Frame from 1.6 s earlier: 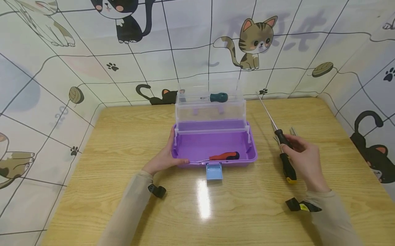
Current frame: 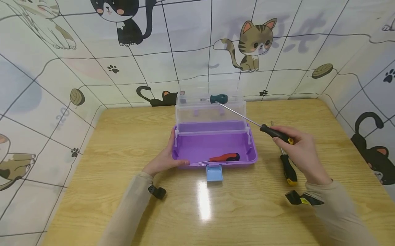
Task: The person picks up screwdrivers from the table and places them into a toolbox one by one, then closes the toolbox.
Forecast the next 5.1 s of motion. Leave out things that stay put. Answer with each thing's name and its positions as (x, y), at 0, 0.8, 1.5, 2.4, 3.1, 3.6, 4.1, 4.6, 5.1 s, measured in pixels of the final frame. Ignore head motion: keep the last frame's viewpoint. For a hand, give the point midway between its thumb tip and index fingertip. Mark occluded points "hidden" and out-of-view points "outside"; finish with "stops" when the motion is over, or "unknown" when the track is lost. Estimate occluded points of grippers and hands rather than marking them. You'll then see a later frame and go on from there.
long thin screwdriver with black and yellow handle: (259, 126) (248, 134) (243, 137) (235, 142) (225, 148) (221, 151) (218, 153) (217, 154) (215, 145)
right hand: (275, 132) (263, 137) (259, 141) (252, 146) (242, 149) (236, 150) stops

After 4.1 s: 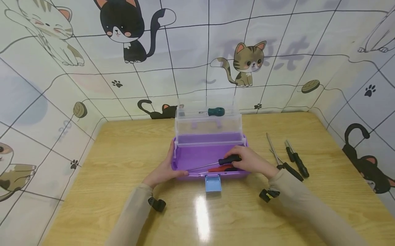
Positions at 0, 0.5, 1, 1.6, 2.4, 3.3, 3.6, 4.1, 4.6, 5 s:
long thin screwdriver with black and yellow handle: (217, 163) (216, 165) (213, 156) stops
right hand: (231, 161) (231, 162) (233, 161) (256, 152) (280, 166) (285, 173) (284, 174) (284, 172) (286, 166) (288, 163)

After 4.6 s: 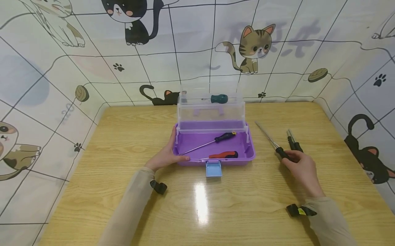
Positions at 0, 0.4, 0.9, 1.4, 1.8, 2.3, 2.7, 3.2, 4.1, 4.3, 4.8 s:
large flathead screwdriver with black and yellow handle: (278, 149) (278, 147) (279, 145) (281, 141) (283, 137) (280, 137) (275, 138) (266, 141) (248, 144) (245, 145) (240, 147)
right hand: (287, 155) (289, 152) (289, 151) (292, 148) (294, 145) (292, 145) (288, 146) (279, 148) (263, 150) (260, 151) (255, 151)

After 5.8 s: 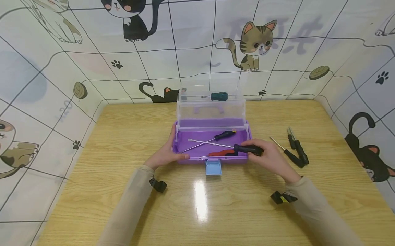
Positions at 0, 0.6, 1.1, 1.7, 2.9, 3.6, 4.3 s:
large flathead screwdriver with black and yellow handle: (231, 147) (225, 146) (222, 148) (218, 147) stops
right hand: (248, 150) (242, 149) (237, 149) (232, 146) (246, 140) (258, 141) (273, 143)

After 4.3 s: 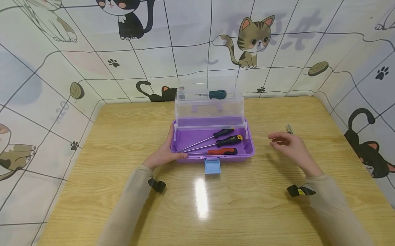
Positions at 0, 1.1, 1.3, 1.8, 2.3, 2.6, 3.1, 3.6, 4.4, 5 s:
small screwdriver with slim black handle: (287, 150) (287, 150) (287, 150) (286, 150) (286, 149) (284, 145) (282, 137) (279, 134) (264, 126) (257, 125)
right hand: (272, 140) (292, 147) (291, 150) (291, 152) (291, 151) (289, 147) (287, 139) (285, 136) (269, 128) (263, 127)

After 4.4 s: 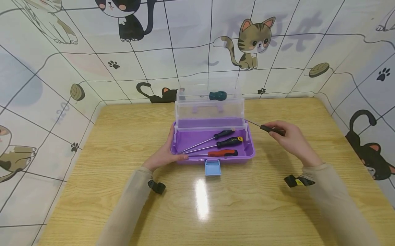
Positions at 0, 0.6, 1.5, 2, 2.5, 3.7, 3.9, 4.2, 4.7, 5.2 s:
small screwdriver with slim black handle: (264, 128) (257, 127) (247, 123) (238, 120) (229, 118) (220, 125) stops
right hand: (270, 129) (263, 129) (254, 124) (244, 121) (236, 119) (227, 118) (229, 117) (231, 118) (245, 120) (257, 122)

